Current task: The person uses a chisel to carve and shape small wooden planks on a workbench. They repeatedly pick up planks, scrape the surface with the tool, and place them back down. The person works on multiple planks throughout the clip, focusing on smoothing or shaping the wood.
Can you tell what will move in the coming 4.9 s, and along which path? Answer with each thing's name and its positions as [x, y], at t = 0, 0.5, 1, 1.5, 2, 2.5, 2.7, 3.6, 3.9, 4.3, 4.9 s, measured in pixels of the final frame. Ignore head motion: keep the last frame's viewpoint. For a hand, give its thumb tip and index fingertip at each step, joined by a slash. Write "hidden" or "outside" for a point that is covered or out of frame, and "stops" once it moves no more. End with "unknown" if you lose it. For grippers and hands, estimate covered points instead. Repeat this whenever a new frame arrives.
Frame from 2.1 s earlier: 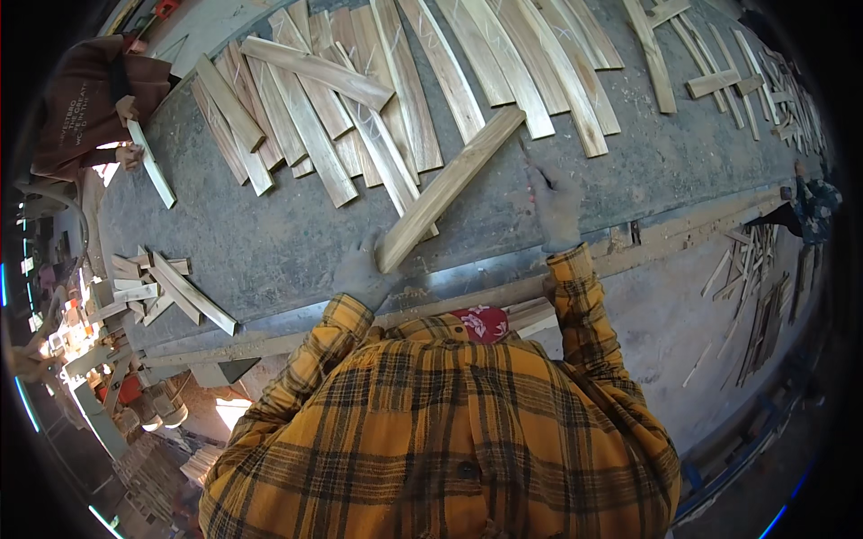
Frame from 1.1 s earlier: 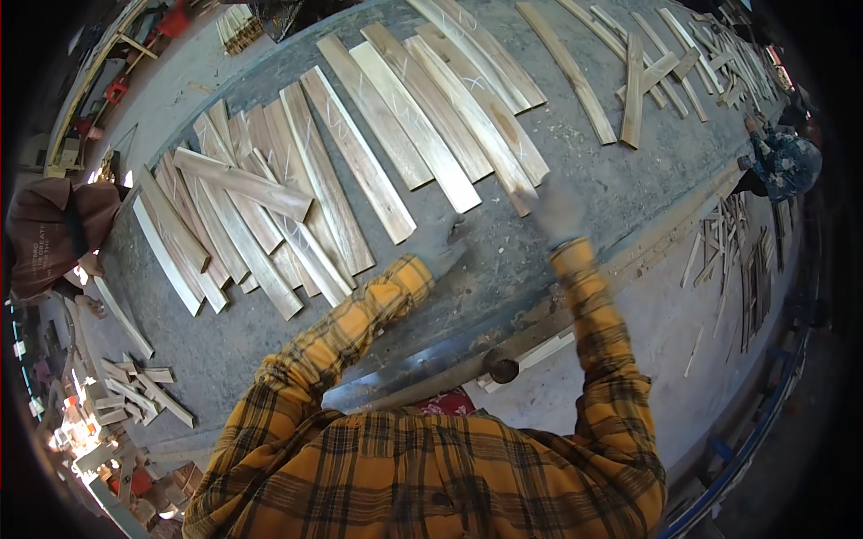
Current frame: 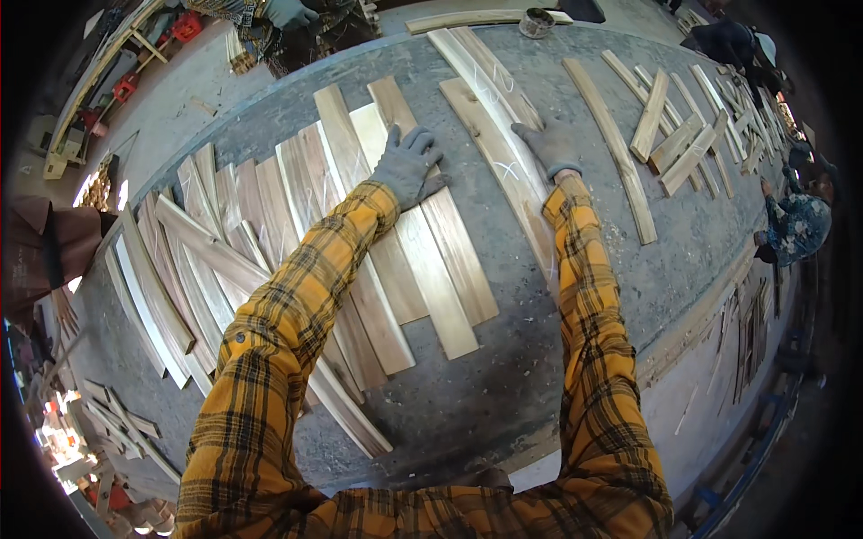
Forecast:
metal chisel: hidden [471, 199] [432, 217] [460, 268] [493, 329] [526, 395] [558, 381] [696, 301] [441, 375] [357, 387] [667, 260]
chalk-marked brown plank: [506, 97] [440, 210] [391, 258] [309, 313] [385, 218] [462, 501] outside [677, 338] [685, 356] stops
chalk-marked pale plank: [485, 108] [397, 221] [321, 274] [321, 274] [396, 274] [453, 498] outside hidden hidden hidden hidden
whitish wooden plank: [418, 243] [342, 325] [325, 345] [325, 345] [325, 345] [325, 345] [325, 345] [325, 345] [317, 347] [279, 448] [633, 246]
knotted tan plank: [438, 209] [359, 295] [348, 326] [348, 326] [348, 326] [348, 326] [348, 326] [348, 326] [348, 326] [348, 326] [364, 302]
plank with chalk crosses and knot: [510, 182] [399, 293] [362, 355] stops
light brown wooden plank: [357, 182] [291, 262] [285, 308] stops
left hand: [449, 177]/[439, 155] [377, 285]/[367, 260] [320, 338]/[301, 317] [252, 392]/[231, 382] [317, 420]/[301, 403] [388, 468]/[389, 445] [446, 513]/[457, 475] [357, 449]/[335, 426] [368, 429]/[333, 404] [312, 487]/[323, 470] [398, 407]/[371, 391]
right hand: [518, 128]/[540, 120] [449, 238]/[467, 225] [416, 238]/[431, 233] [333, 310]/[366, 279] [402, 281]/[438, 268] [486, 440]/[490, 419] [463, 499]/[464, 472] [659, 305]/[655, 296] [434, 395]/[446, 384] [348, 415]/[349, 405] [623, 272]/[628, 263]

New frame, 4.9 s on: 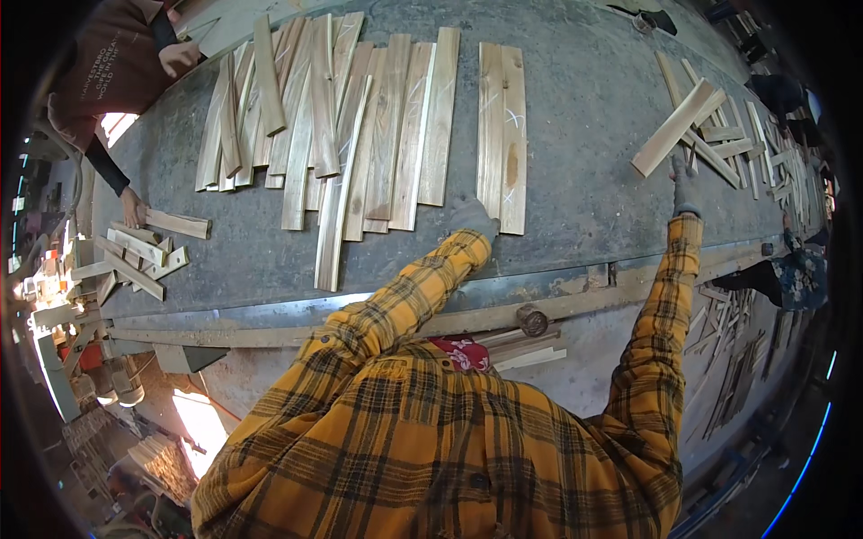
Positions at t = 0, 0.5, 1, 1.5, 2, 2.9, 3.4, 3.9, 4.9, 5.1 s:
metal chisel: [692, 159] [493, 165] [459, 153] [498, 210] [472, 219] hidden hidden [401, 177] hidden hidden
whitish wooden plank: [673, 128] [673, 106] [673, 106] [673, 106] [673, 106] hidden hidden hidden hidden hidden
knotted tan plank: [491, 131] [435, 209] [419, 225] [427, 210] [419, 216] [651, 77] [651, 77] [651, 77] hidden hidden
light brown wooden plank: [440, 115] [440, 115] [440, 115] [440, 115] [440, 115] [435, 109] [625, 92] [620, 114] stops
white-edged chalk-marked plank: [413, 135] [413, 135] [413, 135] [413, 135] [413, 135] [413, 135] [413, 135] [409, 109] [651, 91] [636, 122]
brown wooden plank: [378, 226] [378, 226] [378, 226] [378, 226] [378, 226] [378, 226] [378, 226] [378, 226] [390, 149] [390, 176]
brown wooden plank: [388, 128] [388, 128] [388, 128] [388, 128] [388, 128] [387, 118] [322, 137] [262, 145] stops
left hand: [493, 220]/[469, 208] [407, 286]/[412, 263] [387, 291]/[389, 283] [375, 300]/[356, 265] [366, 306]/[341, 274] [398, 229]/[375, 197] [304, 208]/[313, 204] [360, 250]/[335, 225] [381, 240]/[388, 218] [379, 270]/[392, 243]
right hand: [666, 155]/[667, 161] [505, 184]/[500, 173] [476, 166]/[461, 149] [491, 191]/[486, 193] [461, 207]/[467, 197] [425, 174]/[449, 175] [569, 150]/[584, 153] [412, 192]/[427, 184] [652, 178]/[664, 171] [576, 155]/[585, 156]

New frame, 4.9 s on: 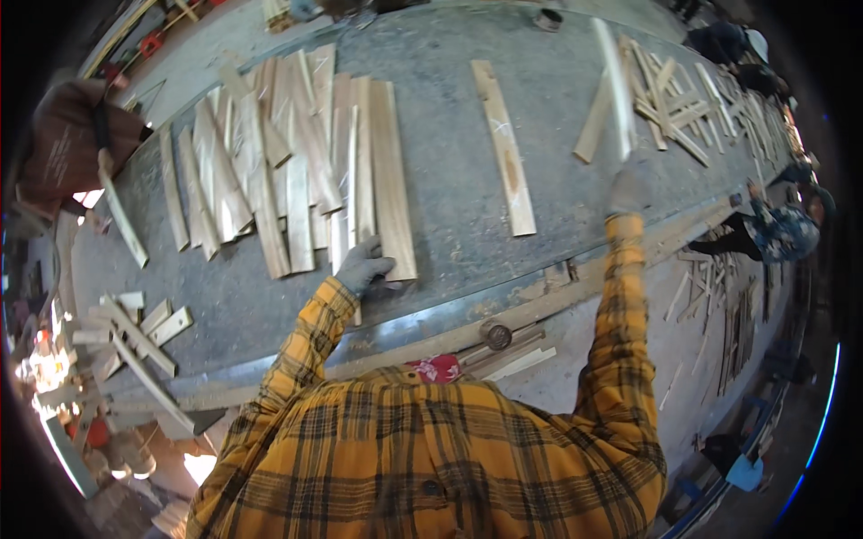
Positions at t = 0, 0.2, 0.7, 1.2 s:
white-edged chalk-marked plank: [614, 88] [605, 120] [612, 122] [612, 122]
brown wooden plank: [391, 178] [398, 204] [538, 129] [597, 97]
long pale-edged plank: [345, 209] [345, 209] [353, 199] [323, 201]
left hand: [394, 264]/[395, 242] [399, 292]/[404, 265] [368, 276]/[346, 248] [339, 298]/[316, 282]
right hand: [625, 165]/[635, 157] [556, 159]/[564, 157] [537, 169]/[538, 156] [413, 196]/[422, 194]

